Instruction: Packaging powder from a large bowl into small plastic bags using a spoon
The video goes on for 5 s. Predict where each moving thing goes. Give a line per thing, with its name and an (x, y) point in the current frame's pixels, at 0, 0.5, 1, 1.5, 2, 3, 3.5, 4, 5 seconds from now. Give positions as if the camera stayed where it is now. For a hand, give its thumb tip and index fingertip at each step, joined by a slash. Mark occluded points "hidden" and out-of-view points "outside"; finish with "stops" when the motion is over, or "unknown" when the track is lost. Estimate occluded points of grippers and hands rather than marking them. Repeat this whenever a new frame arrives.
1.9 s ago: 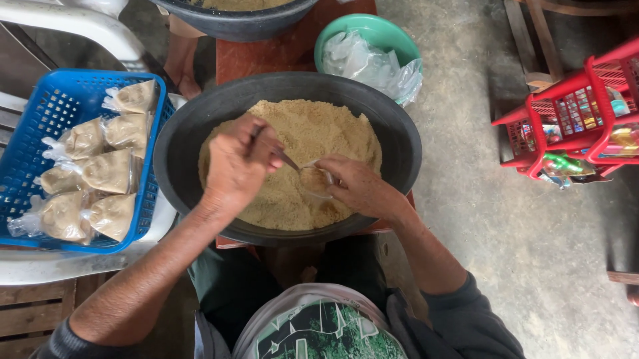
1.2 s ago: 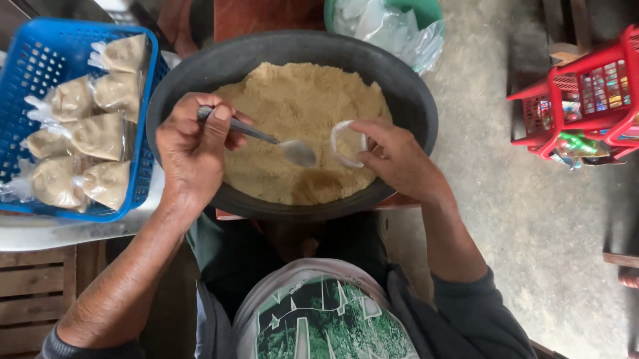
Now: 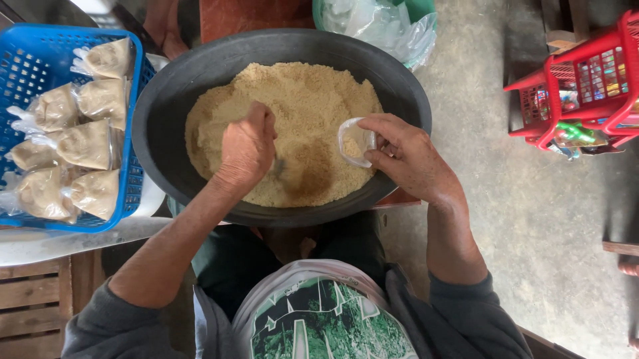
metal spoon: (277, 160) (286, 142) (280, 155) (261, 137) (266, 138) (274, 140) stops
small clear plastic bag of powder: (355, 143) (360, 142) (361, 144) (338, 154) (338, 156) (338, 163) (311, 176) (311, 174) (309, 186)
left hand: (269, 115)/(264, 118) (258, 119)/(265, 124) (252, 131)/(259, 137) (213, 99)/(225, 106) (337, 158)/(354, 147) (274, 139)/(252, 137) (262, 153)/(271, 153) (291, 175)/(293, 171) (293, 189)/(285, 188)
right hand: (367, 156)/(360, 124) (372, 155)/(363, 123) (374, 157)/(365, 124) (349, 161)/(337, 129) (332, 172)/(322, 152) (358, 169)/(332, 142) (336, 172)/(303, 150) (335, 163)/(327, 146) (334, 168)/(334, 157)

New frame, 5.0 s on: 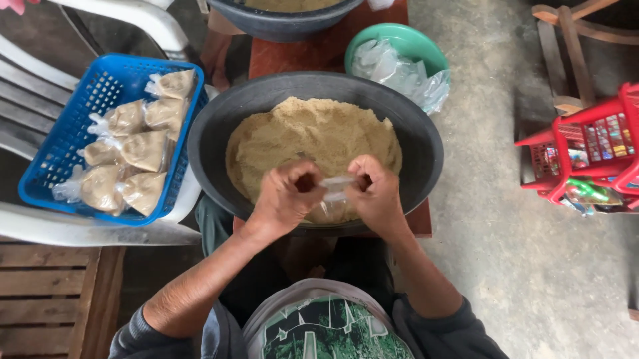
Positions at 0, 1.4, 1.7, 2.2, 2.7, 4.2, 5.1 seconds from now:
small clear plastic bag of powder: (335, 193) (333, 218) (334, 213) (340, 208) (342, 212) (337, 202) (335, 227)
left hand: (323, 192)/(317, 190) (299, 200)/(322, 195) (303, 189)/(306, 186) (325, 207)/(321, 196) (301, 181)/(327, 190) (319, 203)/(298, 192) (324, 216)/(330, 211)
right hand: (357, 183)/(358, 173) (337, 212)/(334, 219) (341, 208)/(336, 214) (338, 202)/(332, 205) (346, 212)/(337, 203) (345, 200)/(337, 199) (341, 220)/(349, 230)

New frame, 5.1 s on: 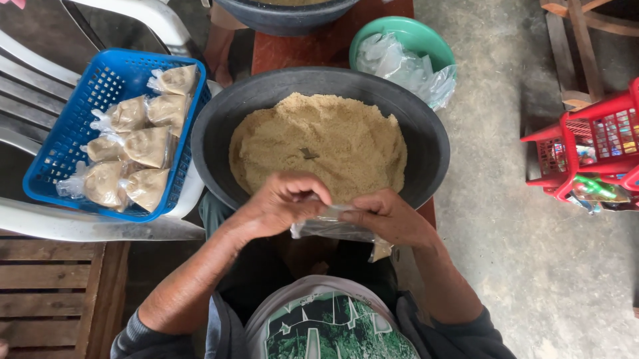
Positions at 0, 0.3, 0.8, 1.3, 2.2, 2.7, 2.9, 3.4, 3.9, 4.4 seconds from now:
small clear plastic bag of powder: (339, 226) (343, 221) (358, 213) (348, 210) (343, 205) (348, 193) (321, 199) (318, 184) (314, 160) (313, 151)
left hand: (328, 215)/(334, 210) (316, 202)/(318, 193) (269, 170)/(270, 167) (312, 206)/(315, 203) (287, 191)/(275, 180) (239, 168)/(232, 167) (342, 230)/(334, 185) (334, 222)/(331, 161) (346, 159)/(360, 150) (320, 140)/(335, 137)
right hand: (345, 219)/(353, 229) (355, 219)/(348, 220) (369, 213)/(362, 212) (360, 211)/(353, 207) (367, 208)/(361, 207) (375, 206)/(366, 201) (354, 210)/(347, 204) (353, 198)/(346, 195) (381, 195)/(380, 169) (347, 202)/(336, 178)

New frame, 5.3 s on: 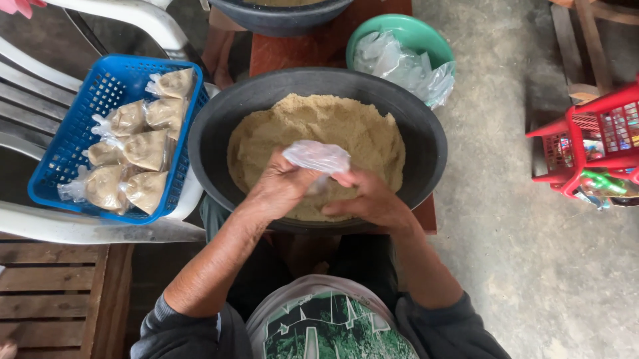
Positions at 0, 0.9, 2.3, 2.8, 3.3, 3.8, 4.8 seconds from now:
small clear plastic bag of powder: (318, 168) (318, 162) (286, 134) (282, 134) (275, 141) (268, 152) (293, 178)
left hand: (327, 166)/(337, 165) (308, 175)/(320, 135) (307, 131)/(335, 148) (302, 131)/(328, 153) (290, 122)/(316, 141) (275, 116)/(308, 138) (256, 164)/(263, 165)
right hand: (328, 207)/(322, 168) (320, 191)/(312, 200) (309, 193)/(305, 196) (311, 200)/(312, 204) (313, 190)/(318, 205) (308, 187)/(302, 180) (338, 193)/(334, 193)

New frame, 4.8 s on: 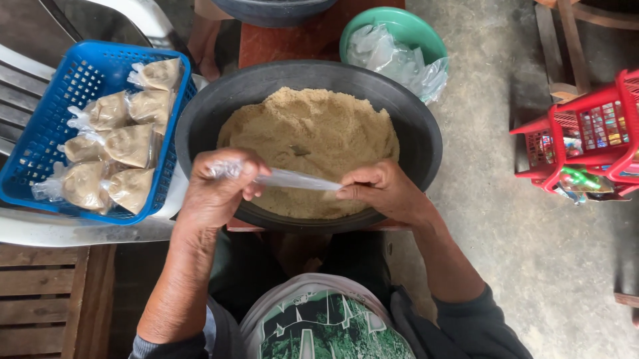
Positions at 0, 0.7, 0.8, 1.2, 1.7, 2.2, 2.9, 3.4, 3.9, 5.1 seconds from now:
small clear plastic bag of powder: (295, 179) (332, 174) (343, 181) (324, 196) (316, 206) (308, 220) (322, 190) (321, 196) (321, 209) (323, 190)
left hand: (256, 165)/(263, 166) (342, 199)/(350, 207) (332, 199)/(343, 216) (313, 168)/(320, 186) (303, 174)/(315, 175) (319, 225)/(315, 208) (324, 207)/(317, 186) (318, 210)/(300, 159) (313, 222)/(312, 193) (312, 212)/(314, 209)
right hand: (341, 194)/(336, 194) (338, 162)/(328, 159) (345, 157)/(336, 157) (336, 202)/(331, 206) (332, 219)/(319, 212) (332, 212)/(319, 208) (334, 187)/(332, 160) (353, 187)/(359, 168) (358, 182)/(359, 167) (329, 223)/(323, 209)

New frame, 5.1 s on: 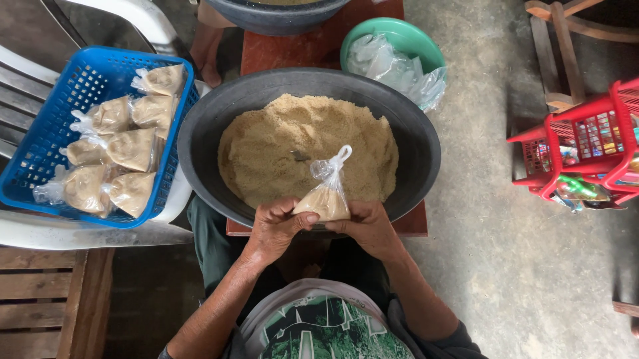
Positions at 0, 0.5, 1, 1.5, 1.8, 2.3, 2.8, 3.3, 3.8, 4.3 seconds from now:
small clear plastic bag of powder: (324, 194) (324, 199) (322, 202) (325, 204) (319, 197) (306, 210) (251, 173) (99, 64) (152, 68) (128, 70)
left hand: (313, 217)/(316, 213) (317, 220)/(318, 210) (317, 210)/(320, 206) (323, 207)/(321, 193) (321, 205)/(320, 195) (305, 212)/(291, 169) (253, 172)/(251, 161) (90, 49)/(84, 51) (145, 55)/(137, 63) (192, 71)/(161, 46)
right hand: (330, 227)/(324, 214) (329, 222)/(325, 210) (331, 224)/(327, 205) (327, 228)/(324, 210) (334, 213)/(331, 209) (325, 226)/(320, 209) (317, 211)/(312, 185) (320, 202)/(319, 182) (324, 205)/(321, 192) (324, 205)/(320, 197)

